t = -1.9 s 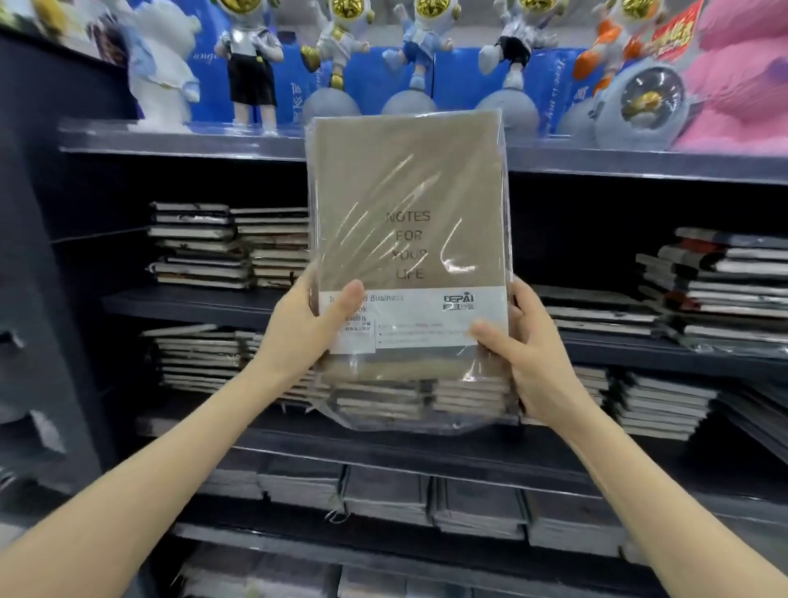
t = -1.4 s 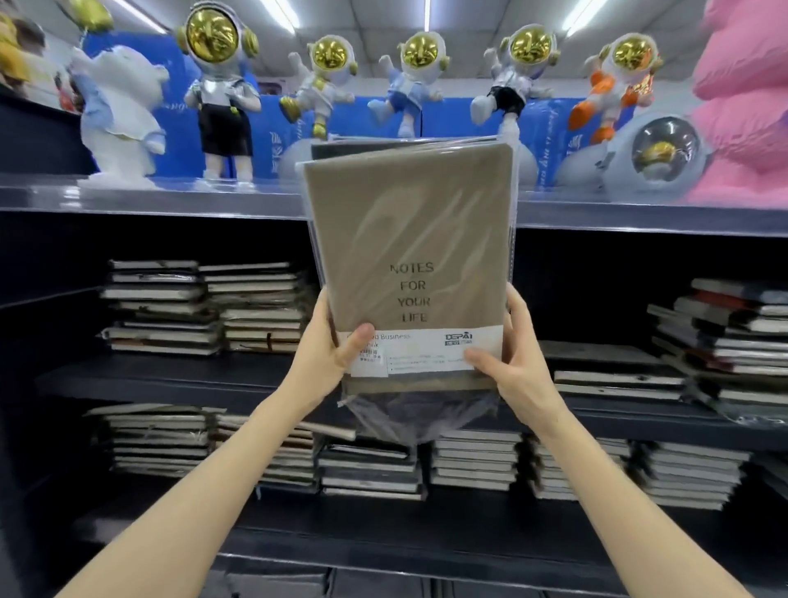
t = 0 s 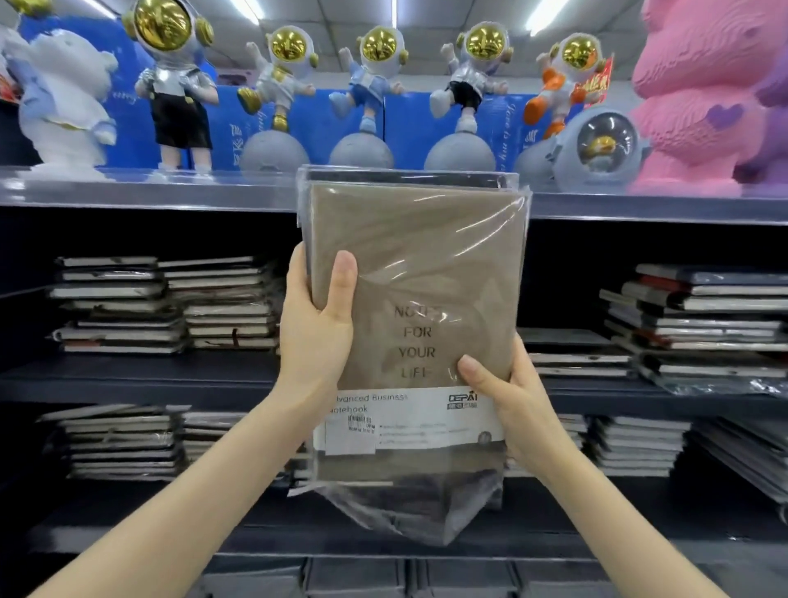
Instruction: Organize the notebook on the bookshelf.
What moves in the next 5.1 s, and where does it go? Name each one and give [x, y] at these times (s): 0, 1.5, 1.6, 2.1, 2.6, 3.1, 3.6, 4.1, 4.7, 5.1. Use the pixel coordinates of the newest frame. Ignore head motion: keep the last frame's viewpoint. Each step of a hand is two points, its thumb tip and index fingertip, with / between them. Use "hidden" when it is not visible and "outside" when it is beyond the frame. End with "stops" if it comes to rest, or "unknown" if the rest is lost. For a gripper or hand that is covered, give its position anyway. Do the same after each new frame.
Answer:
stack of khaki plastic-wrapped notebooks: [414, 333] [535, 332] [535, 333] [537, 329] [556, 325] stops
black notebooks with pale green bands: hidden [329, 321] [329, 321] [329, 321] [329, 321] [329, 321] [329, 321] [329, 321] [325, 324] [314, 337]
left hand: [348, 250]/[332, 237] [500, 290]/[502, 303] [492, 282]/[493, 299] [487, 298]/[512, 314] [516, 279]/[499, 297] [527, 277]/[514, 277] [485, 308]/[473, 298] [292, 353]/[283, 333] [285, 318]/[288, 328] [279, 342]/[274, 340]
right hand: [455, 362]/[468, 315] [546, 325]/[528, 309] [541, 341]/[529, 312] [544, 341]/[533, 305] [568, 347]/[557, 297] [572, 344]/[564, 304] [531, 359]/[528, 317] [357, 333]/[366, 306] [354, 345]/[350, 323] [339, 347]/[334, 338]

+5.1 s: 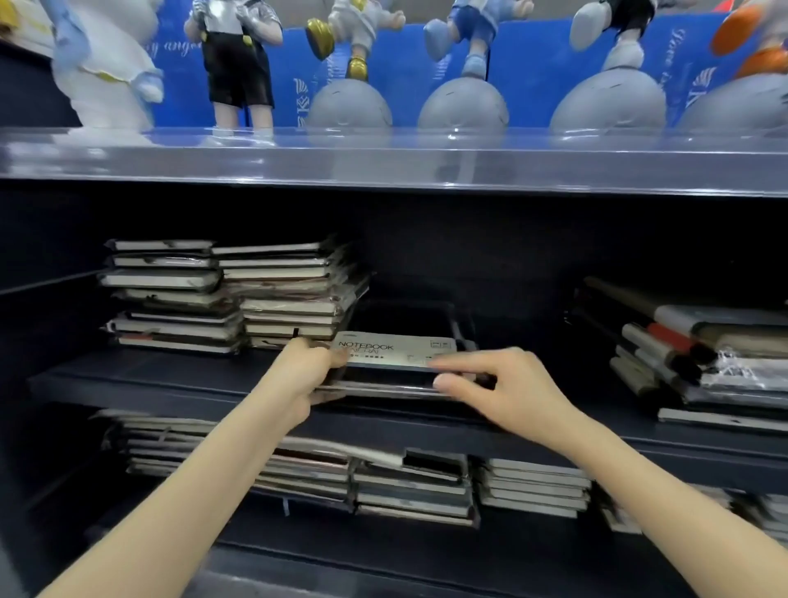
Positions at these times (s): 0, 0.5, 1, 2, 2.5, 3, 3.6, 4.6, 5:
black notebooks with pale green bands: [394, 351] [354, 380] [336, 375] [395, 425] [601, 545] outside outside outside outside
left hand: [349, 353]/[343, 349] [283, 379]/[297, 368] [262, 387]/[273, 382] [331, 464]/[342, 431] [506, 425]/[508, 410] outside outside outside outside
right hand: [435, 376]/[423, 359] [440, 373]/[435, 338] [550, 345]/[549, 330] [446, 436]/[483, 398] outside/[767, 510] unknown

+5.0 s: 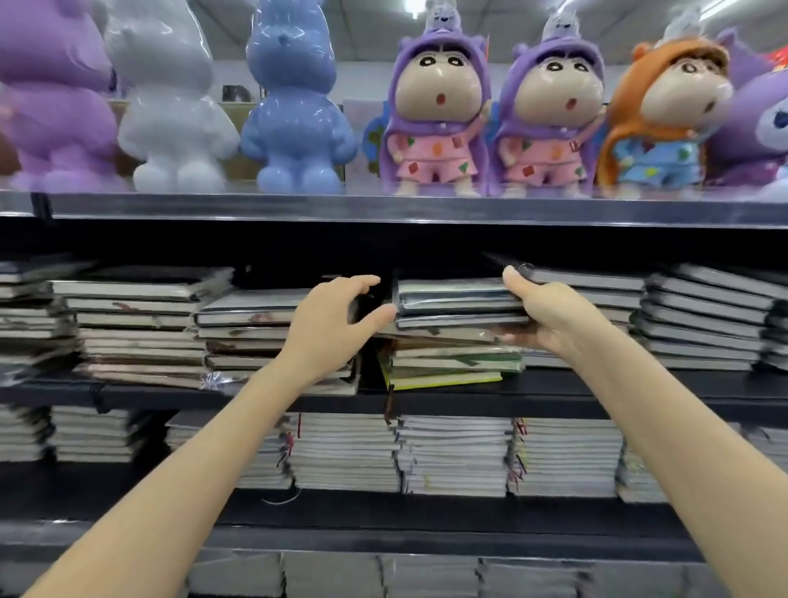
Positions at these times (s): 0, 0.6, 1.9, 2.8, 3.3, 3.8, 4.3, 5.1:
black notebooks with pale green bands: [456, 300] [436, 298] hidden hidden hidden hidden hidden hidden
left hand: [394, 304]/[381, 274] [401, 301]/[390, 282] outside outside outside outside outside outside
right hand: [496, 269]/[493, 294] [461, 303]/[467, 288] outside outside outside outside outside outside

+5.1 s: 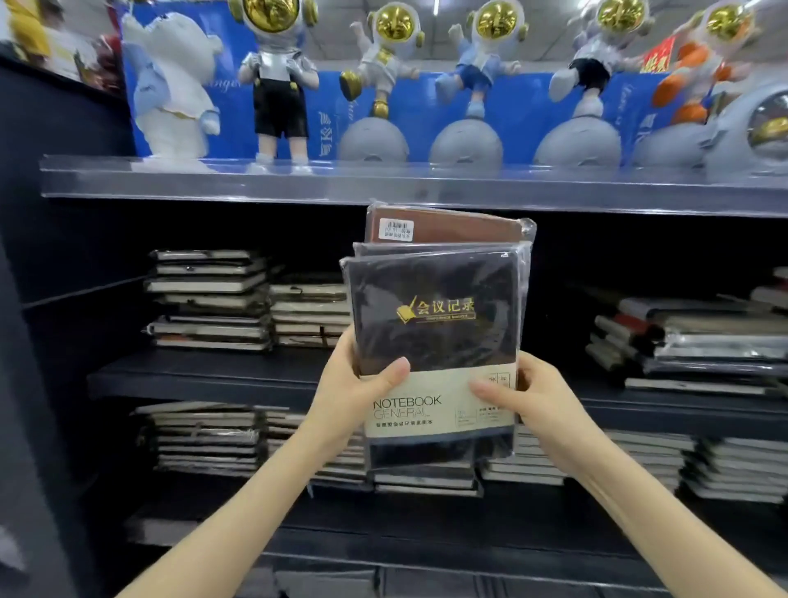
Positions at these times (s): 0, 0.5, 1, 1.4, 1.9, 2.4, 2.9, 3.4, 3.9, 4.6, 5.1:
black B5 notebook with grey band: [447, 342] [447, 342] [447, 342] [447, 342] [447, 342] [447, 342] [442, 342] [450, 324] [406, 308] [423, 327] [639, 318]
notebook stack with gold-lettered black cover: [437, 351] [468, 303] [467, 300] [472, 320] [476, 373] [552, 372] [544, 367] [550, 365] [540, 360] [532, 353] [532, 353]
left hand: [413, 365]/[391, 331] [451, 311]/[411, 268] [457, 324]/[417, 274] [470, 311]/[421, 280] [463, 326]/[438, 339] [529, 318]/[498, 335] [427, 330]/[410, 328] [418, 314]/[402, 293] [360, 292]/[343, 266] [344, 344]/[332, 320] [605, 347]/[590, 316]
right hand: [471, 382]/[469, 364] [483, 337]/[495, 302] [485, 315]/[499, 276] [507, 299]/[500, 288] [502, 333]/[500, 333] [554, 353]/[556, 334] [528, 399]/[526, 340] [533, 384]/[533, 335] [518, 375]/[514, 333] [469, 342]/[475, 313] [709, 317]/[720, 301]

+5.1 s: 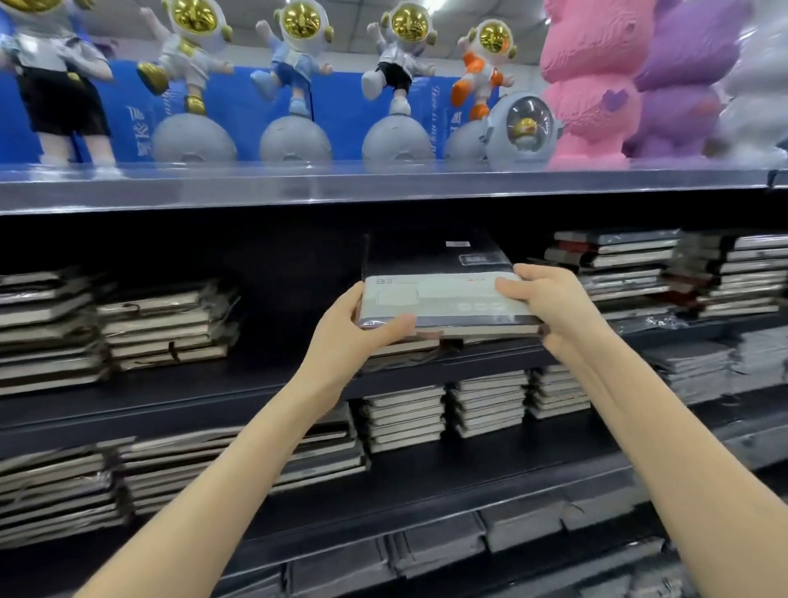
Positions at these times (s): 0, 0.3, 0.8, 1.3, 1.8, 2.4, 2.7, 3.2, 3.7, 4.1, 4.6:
black B5 notebook with grey band: [443, 286] [498, 268] [508, 268] [494, 266] stops
stack of brown plastic-wrapped notebooks: [162, 311] [162, 311] [162, 311] [162, 311] [162, 311] [182, 309] [183, 312] [207, 318] [223, 333] [216, 348] [238, 306]
left hand: [412, 314]/[404, 290] [491, 269]/[452, 268] [505, 271]/[461, 253] [484, 272]/[446, 250] [195, 344]/[181, 333] [141, 357]/[126, 316] [142, 327]/[141, 307] [147, 321]/[140, 290] [149, 305]/[168, 327] [155, 382]/[160, 350] [168, 311]/[158, 285]
right hand: [492, 277]/[505, 263] [533, 253]/[532, 257] [536, 267]/[526, 258] [531, 263]/[527, 253] [272, 330]/[275, 309] [162, 287]/[191, 280] [180, 295]/[184, 283] [214, 303]/[229, 290] [221, 319]/[221, 325] [223, 372]/[231, 297] [244, 340]/[272, 271]

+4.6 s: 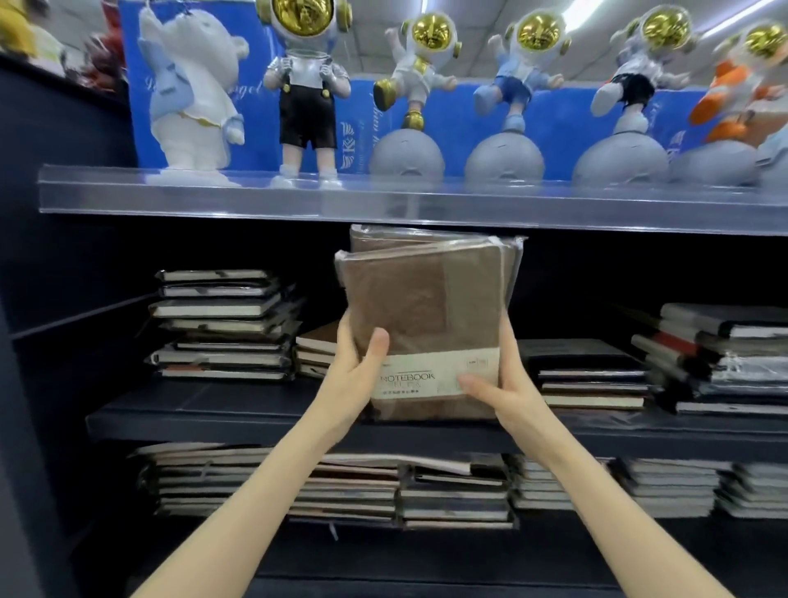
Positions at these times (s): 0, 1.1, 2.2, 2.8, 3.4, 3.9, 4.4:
stack of brown plastic-wrapped notebooks: [427, 327] [469, 392] [469, 397] [478, 395] stops
notebook stack with tan calligraphy cover: [318, 349] [318, 349] [364, 343] [360, 343] [363, 345] [361, 331] [343, 316]
left hand: [392, 329]/[365, 297] [426, 343]/[398, 368] [344, 349]/[334, 324] [345, 318]/[337, 322] [363, 333]/[343, 334] [360, 319]/[355, 323] [336, 344]/[313, 305]
right hand: [454, 370]/[488, 297] [484, 345]/[506, 354] [454, 439]/[440, 363] [395, 332]/[399, 315] [381, 348]/[380, 334] [381, 347]/[379, 326] [364, 313]/[395, 292]

